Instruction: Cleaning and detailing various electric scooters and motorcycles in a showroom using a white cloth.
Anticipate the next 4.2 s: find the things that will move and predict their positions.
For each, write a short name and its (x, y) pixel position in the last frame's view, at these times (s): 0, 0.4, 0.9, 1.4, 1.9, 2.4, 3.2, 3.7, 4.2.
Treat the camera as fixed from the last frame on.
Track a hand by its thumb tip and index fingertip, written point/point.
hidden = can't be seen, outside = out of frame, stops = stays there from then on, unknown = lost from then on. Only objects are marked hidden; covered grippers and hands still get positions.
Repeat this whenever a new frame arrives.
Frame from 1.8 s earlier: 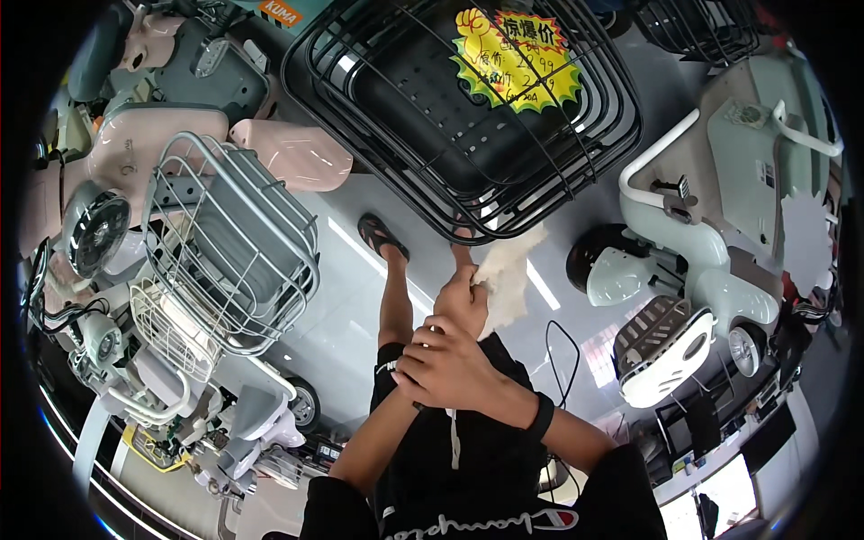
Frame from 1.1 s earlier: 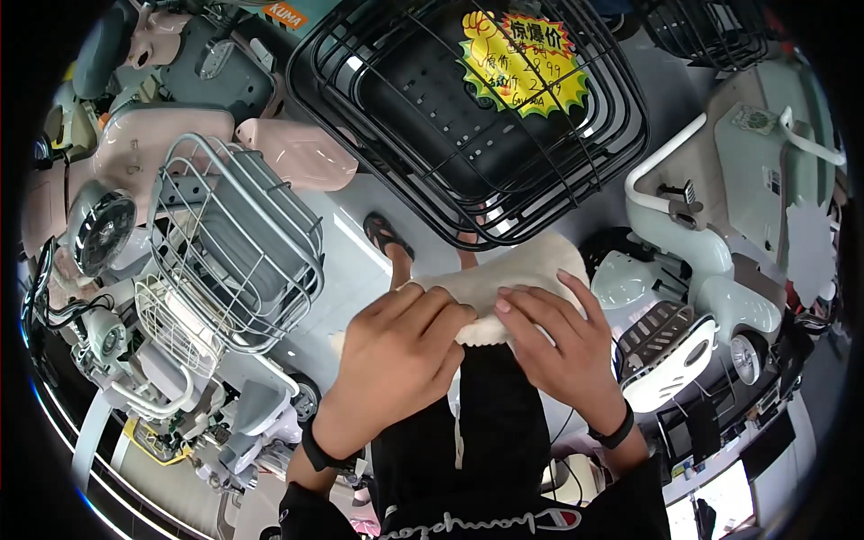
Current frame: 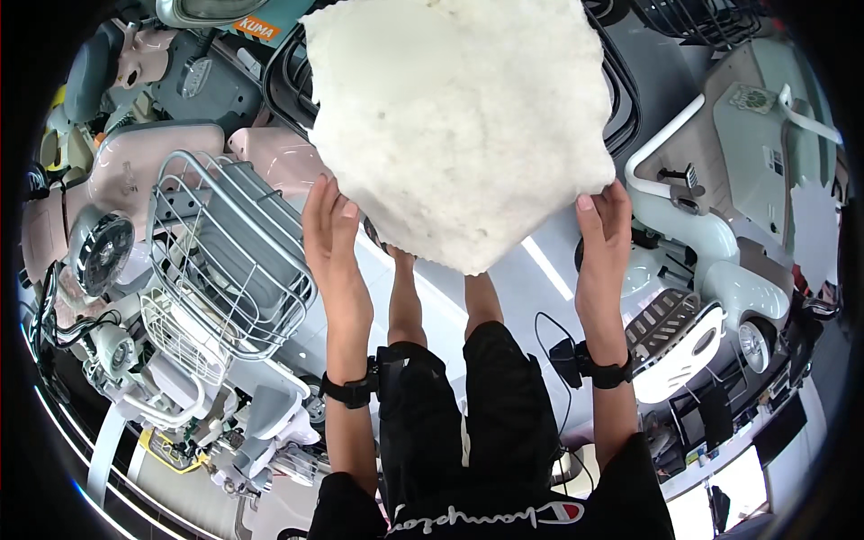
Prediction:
white cleaning cloth: (459, 121) (464, 173) (492, 248) (481, 177) (475, 106) (461, 108) (445, 97) (459, 106) outside
left hand: (347, 203)/(324, 175) (378, 265)/(372, 250) (278, 303)/(272, 256) (358, 179)/(333, 164) (428, 135)/(416, 89) (447, 140)/(418, 98) (432, 126)/(416, 85) (451, 141)/(433, 101) (253, 28)/(199, 3)
right hand: (578, 194)/(601, 173) (557, 240)/(569, 224) (708, 286)/(712, 167) (580, 195)/(623, 161) (489, 130)/(528, 77) (476, 140)/(492, 92) (461, 122)/(474, 76) (478, 130)/(478, 98) outside

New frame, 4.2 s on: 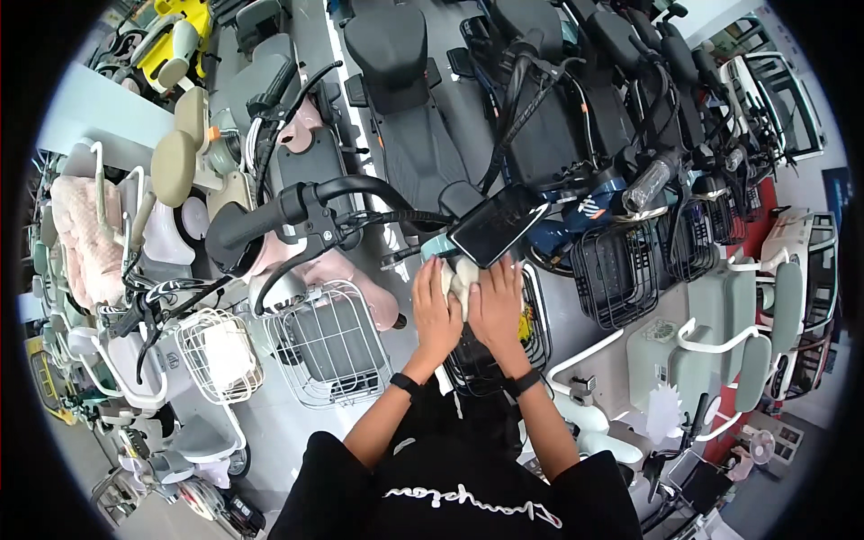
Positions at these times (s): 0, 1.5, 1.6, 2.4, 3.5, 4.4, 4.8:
white cleaning cloth: (463, 279) (444, 300) (444, 297) (440, 280) (473, 266) (493, 234) (508, 210)
left hand: (450, 295)/(437, 261) (409, 302)/(404, 289) (407, 301)/(403, 288) (408, 272)/(396, 265) (448, 268)/(434, 236) (479, 266)/(446, 218) (502, 232)/(485, 194)
right hand: (475, 287)/(483, 265) (479, 289)/(485, 269) (481, 287)/(486, 267) (484, 277)/(489, 256) (496, 249)/(510, 228) (493, 258)/(504, 222) (508, 197)/(510, 177)

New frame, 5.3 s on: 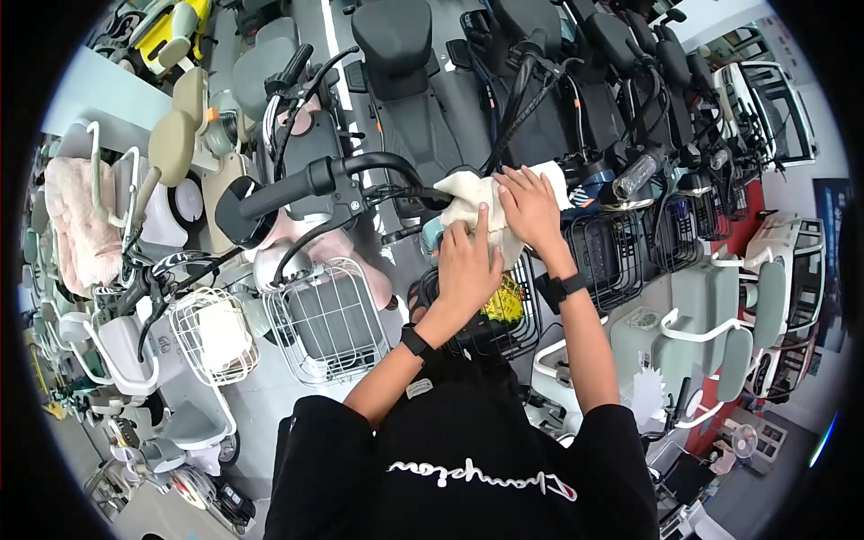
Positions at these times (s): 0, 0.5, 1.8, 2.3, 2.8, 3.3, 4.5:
left hand: (495, 252)/(479, 210) (497, 231)/(488, 186) (503, 230)/(482, 179) (501, 230)/(482, 181) stops
right hand: (501, 192)/(497, 176) (506, 206)/(506, 184) (391, 293)/(396, 287) (360, 261)/(372, 256) (411, 322)/(408, 307) (384, 294)/(391, 278) (414, 338)/(405, 307)

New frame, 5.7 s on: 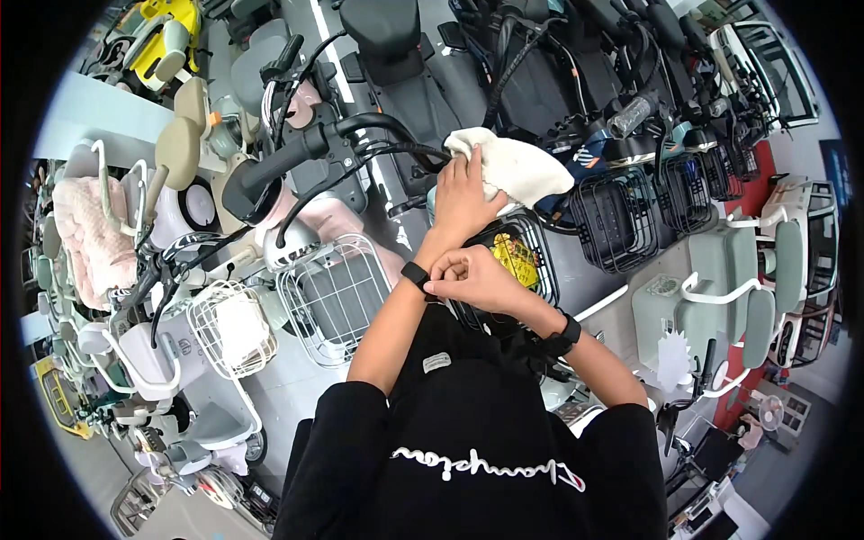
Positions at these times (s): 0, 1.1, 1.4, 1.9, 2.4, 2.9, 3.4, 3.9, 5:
white cleaning cloth: (508, 166) (496, 150) (481, 171) (506, 180) (533, 337) (558, 395) (559, 407) (537, 408) (557, 440)
left hand: (499, 192)/(474, 144) (494, 171)/(480, 148) (467, 209)/(461, 198) (497, 199)/(490, 178) (518, 319)/(522, 302) (560, 380)/(556, 371) (558, 392)/(550, 393) (548, 386)/(544, 387) (548, 430)/(567, 419)
right hand: (429, 288)/(435, 286) (509, 155)/(514, 133) (483, 211)/(472, 179) (503, 181)/(492, 173) (533, 318)/(531, 316) (578, 399)/(589, 394) (564, 418)/(561, 415) (542, 446)/(548, 442) (548, 450)/(565, 453)

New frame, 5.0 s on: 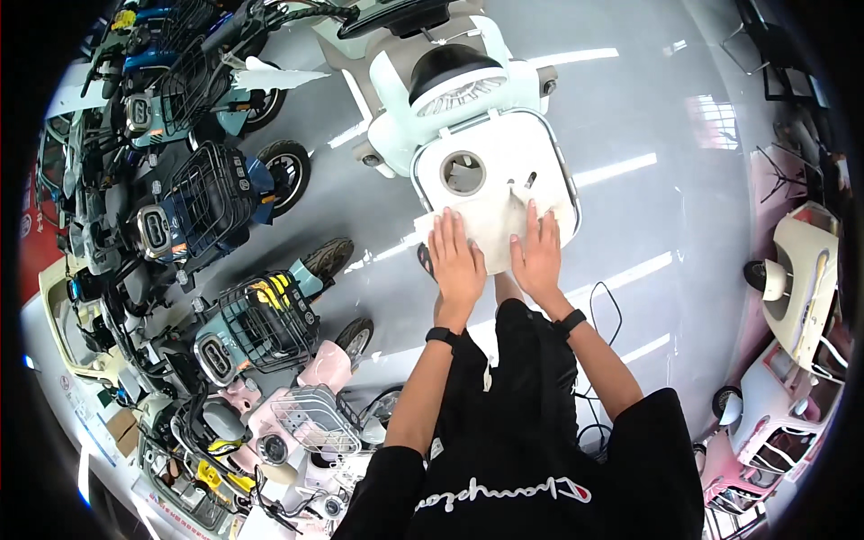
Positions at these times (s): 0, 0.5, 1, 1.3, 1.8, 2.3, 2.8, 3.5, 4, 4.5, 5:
white cleaning cloth: (494, 224) (483, 155) (502, 157) (512, 183) (530, 220) (510, 155) (534, 171) outside outside (461, 19) (437, 46)
left hand: (468, 242)/(444, 214) (487, 199)/(464, 171) (507, 189)/(496, 157) (514, 207)/(502, 179) (538, 242)/(517, 221) (524, 177)/(497, 156) (568, 177)/(533, 175) outside outside outside/(474, 3) outside/(448, 37)
right hand: (517, 236)/(536, 201) (498, 175)/(506, 139) (517, 181)/(528, 147) (530, 204)/(535, 166) (551, 251)/(551, 215) (532, 172)/(532, 134) (574, 167)/(546, 145) outside outside (473, 4)/(444, 34) (463, 32)/(441, 63)

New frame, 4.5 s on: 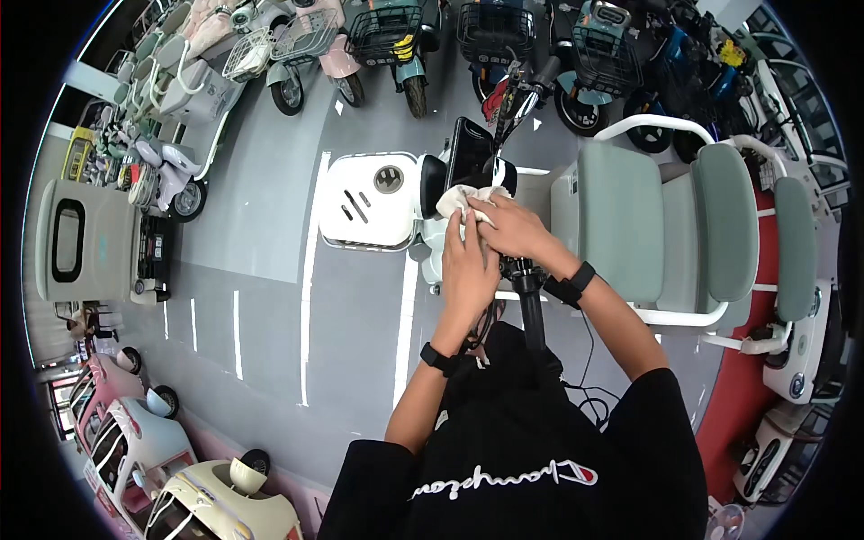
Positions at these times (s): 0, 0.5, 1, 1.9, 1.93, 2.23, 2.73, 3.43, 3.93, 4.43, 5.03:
white cleaning cloth: (468, 202) (468, 191) (465, 185) (465, 176) (464, 174) (465, 188) (460, 168) (466, 196) (459, 160) (478, 175) (474, 215)
left hand: (489, 245)/(470, 210) (488, 229)/(468, 197) (492, 224)/(462, 192) (488, 216)/(458, 185) (488, 216)/(457, 186) (492, 231)/(463, 201) (479, 202)/(449, 176) (478, 232)/(454, 207) (472, 197)/(451, 168) (491, 208)/(466, 186) (499, 243)/(467, 221)
right hand: (483, 223)/(473, 197) (479, 219)/(466, 197) (478, 216)/(461, 187) (473, 191)/(454, 161) (473, 190)/(453, 160) (479, 206)/(461, 180) (463, 189)/(449, 158) (465, 223)/(450, 193) (461, 175)/(446, 151) (477, 200)/(472, 172) (487, 225)/(472, 206)

